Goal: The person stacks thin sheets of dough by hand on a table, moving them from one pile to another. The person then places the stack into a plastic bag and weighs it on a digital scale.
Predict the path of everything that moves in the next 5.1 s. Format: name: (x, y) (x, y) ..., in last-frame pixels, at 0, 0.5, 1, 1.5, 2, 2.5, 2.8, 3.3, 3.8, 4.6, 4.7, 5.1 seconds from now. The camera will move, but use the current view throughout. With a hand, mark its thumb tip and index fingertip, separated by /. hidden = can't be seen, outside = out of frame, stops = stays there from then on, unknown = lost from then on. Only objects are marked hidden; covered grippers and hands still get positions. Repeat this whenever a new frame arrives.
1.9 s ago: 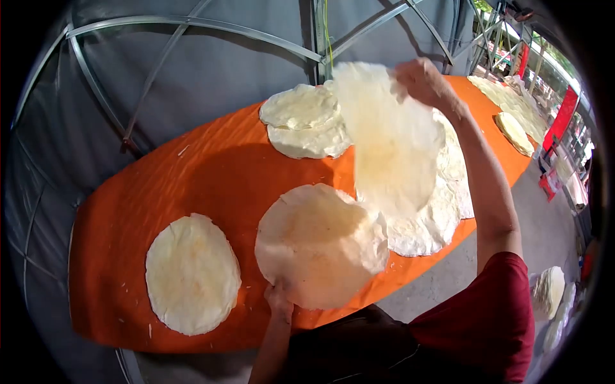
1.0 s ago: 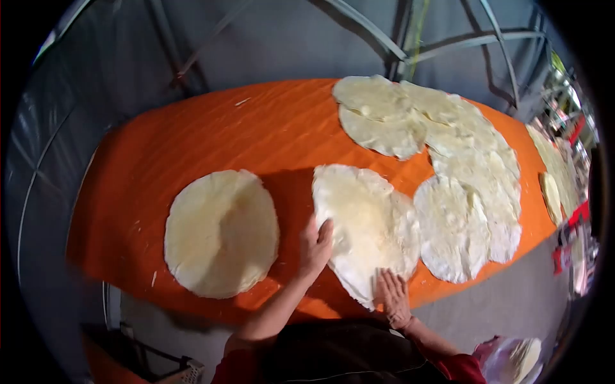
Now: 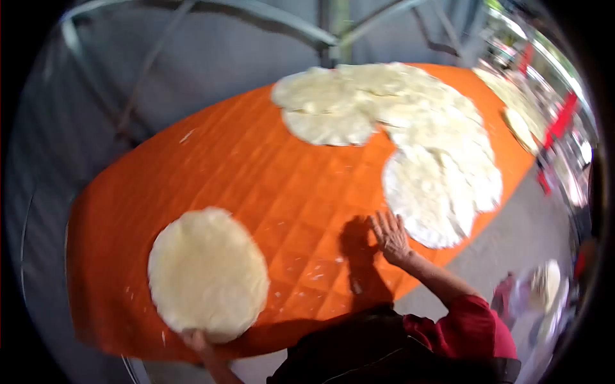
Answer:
thin round dough sheet: (428, 197) (418, 214) (407, 229) (469, 158) (386, 232) (158, 237) (198, 273) hidden hidden hidden hidden hidden
thin round dough sheet: (315, 93) (315, 93) (315, 93) (315, 93) (315, 93) (315, 93) (315, 93) (315, 93) (327, 159) (323, 170) (323, 170) (339, 190)
thin round dough sheet: (327, 127) (327, 127) (327, 127) (327, 127) (327, 127) (327, 127) (327, 127) (328, 120) (365, 183) (426, 195) stops
left hand: (194, 324)/(179, 318) (329, 267)/(322, 253) (374, 258)/(368, 241) (335, 260)/(334, 252) (343, 249)/(339, 242) (151, 293)/(130, 284) (192, 327)/(172, 329) (177, 325)/(161, 330) (312, 241)/(309, 230) (326, 250)/(316, 244) (325, 250)/(316, 245) (319, 229)/(317, 225)
right hand: (379, 243)/(375, 221) (406, 253)/(400, 252) (384, 271)/(383, 259) (485, 148)/(480, 143) (376, 296)/(375, 277) (237, 270)/(210, 259) (254, 298)/(236, 290) (346, 137)/(344, 128) (381, 237)/(368, 238) (334, 218)/(328, 202) (335, 217)/(329, 203) (368, 241)/(357, 227)

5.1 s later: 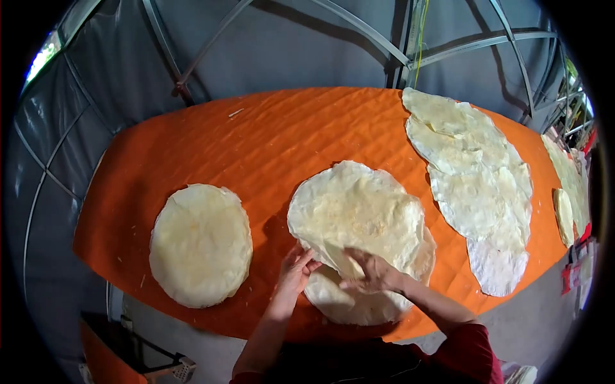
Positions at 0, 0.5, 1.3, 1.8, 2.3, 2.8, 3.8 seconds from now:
thin round dough sheet: (357, 216) (402, 173) (355, 211) (371, 247) (371, 248) (431, 210) (357, 252)
thin round dough sheet: (365, 298) (365, 298) (365, 298) (344, 293) (326, 288) (312, 284) hidden
left hand: (308, 249)/(308, 244) (311, 289)/(313, 286) (301, 286)/(292, 277) (314, 293)/(315, 280) (321, 279)/(322, 273) (289, 284)/(293, 286) (287, 263)/(287, 238)
right hand: (346, 282)/(344, 263) (434, 140)/(439, 143) (380, 273)/(367, 252) (346, 296)/(348, 282) (327, 292)/(332, 271) (479, 183)/(476, 175) (326, 328)/(334, 306)

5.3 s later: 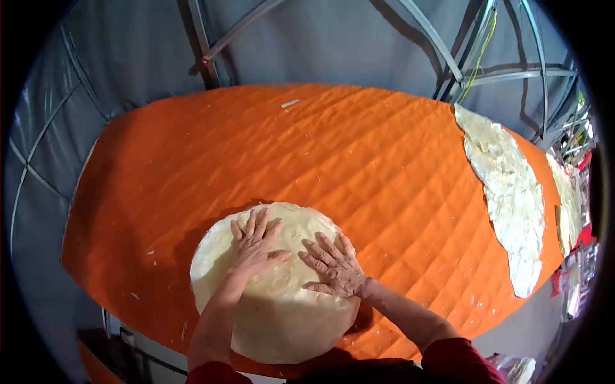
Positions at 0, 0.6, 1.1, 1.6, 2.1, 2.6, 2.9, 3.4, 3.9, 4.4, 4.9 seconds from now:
stack of dough sheets: (275, 283) (275, 283) (275, 283) (266, 276) (344, 285) (445, 294) stops
thin round dough sheet: (514, 221) (514, 221) (514, 221) (514, 221) (514, 221) (514, 221) (515, 219) (540, 224) (564, 219) (539, 254) (539, 253)

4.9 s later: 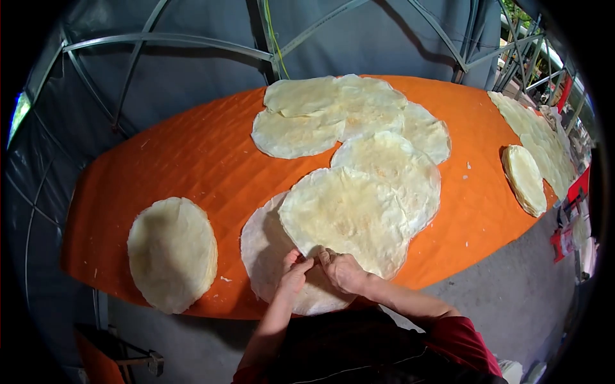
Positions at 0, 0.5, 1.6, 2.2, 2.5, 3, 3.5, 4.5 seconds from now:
thin round dough sheet: (342, 219) (345, 209) (289, 247) hidden hidden hidden hidden hidden
thin round dough sheet: (394, 173) (394, 173) (394, 173) (394, 173) (386, 181) (389, 183) (368, 195) (366, 221)
left hand: (313, 258)/(311, 247) (268, 260)/(269, 257) (238, 270)/(242, 274) (240, 272)/(237, 263) (239, 272)/(236, 262) (240, 272)/(235, 262) (304, 241)/(304, 232) (324, 249)/(325, 235)
right hand: (325, 270)/(322, 253) (385, 195)/(379, 196) (289, 300)/(282, 286) (377, 239)/(378, 220) (372, 233)/(377, 223) (383, 229)/(383, 221) (374, 257)/(371, 246) (340, 263)/(341, 238)

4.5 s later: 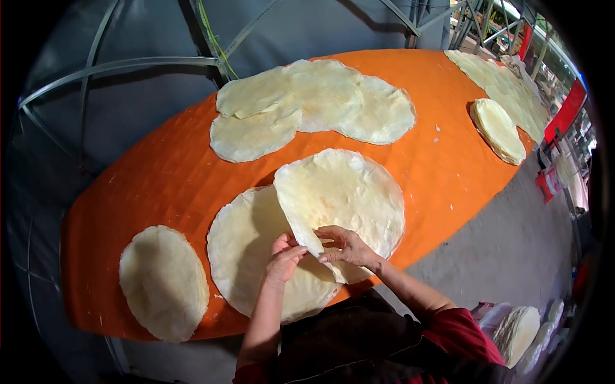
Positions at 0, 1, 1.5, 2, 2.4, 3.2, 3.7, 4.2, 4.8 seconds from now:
stack of dough sheets: (261, 257) (261, 257) (261, 257) (261, 257) (261, 257) (263, 258) (274, 257) (268, 256) (268, 256)
thin round dough sheet: (340, 209) (339, 208) (343, 205) (354, 201) (382, 74) (248, 264) hidden hidden hidden
thin round dough sheet: hidden hidden (295, 223) (290, 238) (269, 253) hidden hidden hidden hidden
thin round dough sheet: (252, 136) (252, 136) (252, 136) (252, 136) (252, 136) (252, 136) (252, 136) (271, 133) (313, 177)
left hand: (304, 247)/(302, 233) (317, 260)/(315, 257) (296, 256)/(295, 250) (270, 250)/(266, 247) (230, 287)/(228, 281) (226, 292)/(223, 288) (233, 288)/(214, 290) (278, 235)/(260, 227) (316, 207)/(294, 193)
right hand: (323, 259)/(318, 232) (326, 265)/(323, 249) (355, 221)/(354, 218) (379, 188)/(375, 184) (358, 87)/(349, 85) (287, 318)/(272, 305) (282, 157)/(278, 150) (303, 143)/(303, 145) (343, 213)/(319, 188)

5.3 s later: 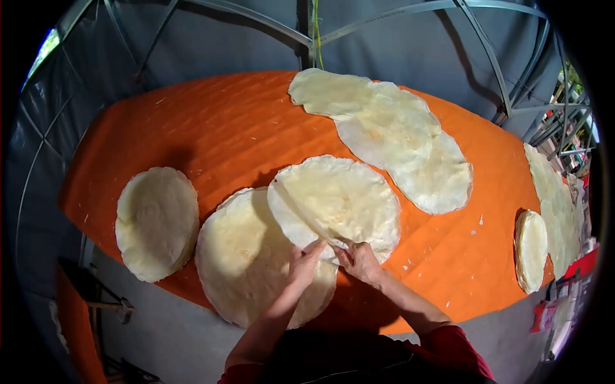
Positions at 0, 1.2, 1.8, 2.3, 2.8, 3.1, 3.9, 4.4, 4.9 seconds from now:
stack of dough sheets: (255, 261) (255, 261) (270, 257) (270, 256) (264, 257) (275, 254) stops
thin round dough sheet: (334, 206) (261, 246) hidden hidden hidden hidden hidden hidden hidden
thin round dough sheet: (437, 176) (437, 176) (437, 176) (437, 176) (437, 176) (445, 169) (441, 239) (484, 198) (436, 229)
thin round dough sheet: hidden hidden hidden hidden hidden hidden (413, 252) (420, 256) (396, 285)
left hand: (319, 245)/(312, 234) (206, 300)/(200, 291) (227, 296)/(210, 280) (225, 285)/(208, 284) (230, 300)/(210, 287) (271, 283)/(255, 268) (415, 259)/(409, 249) (384, 274)/(385, 272) (380, 265)/(381, 261)
right hand: (341, 250)/(340, 236) (279, 306)/(269, 295) (290, 328)/(282, 315) (327, 219)/(339, 201) (405, 203)/(406, 181) (443, 201)/(441, 197) (438, 279)/(437, 265) (528, 195)/(528, 194) (431, 282)/(433, 274)

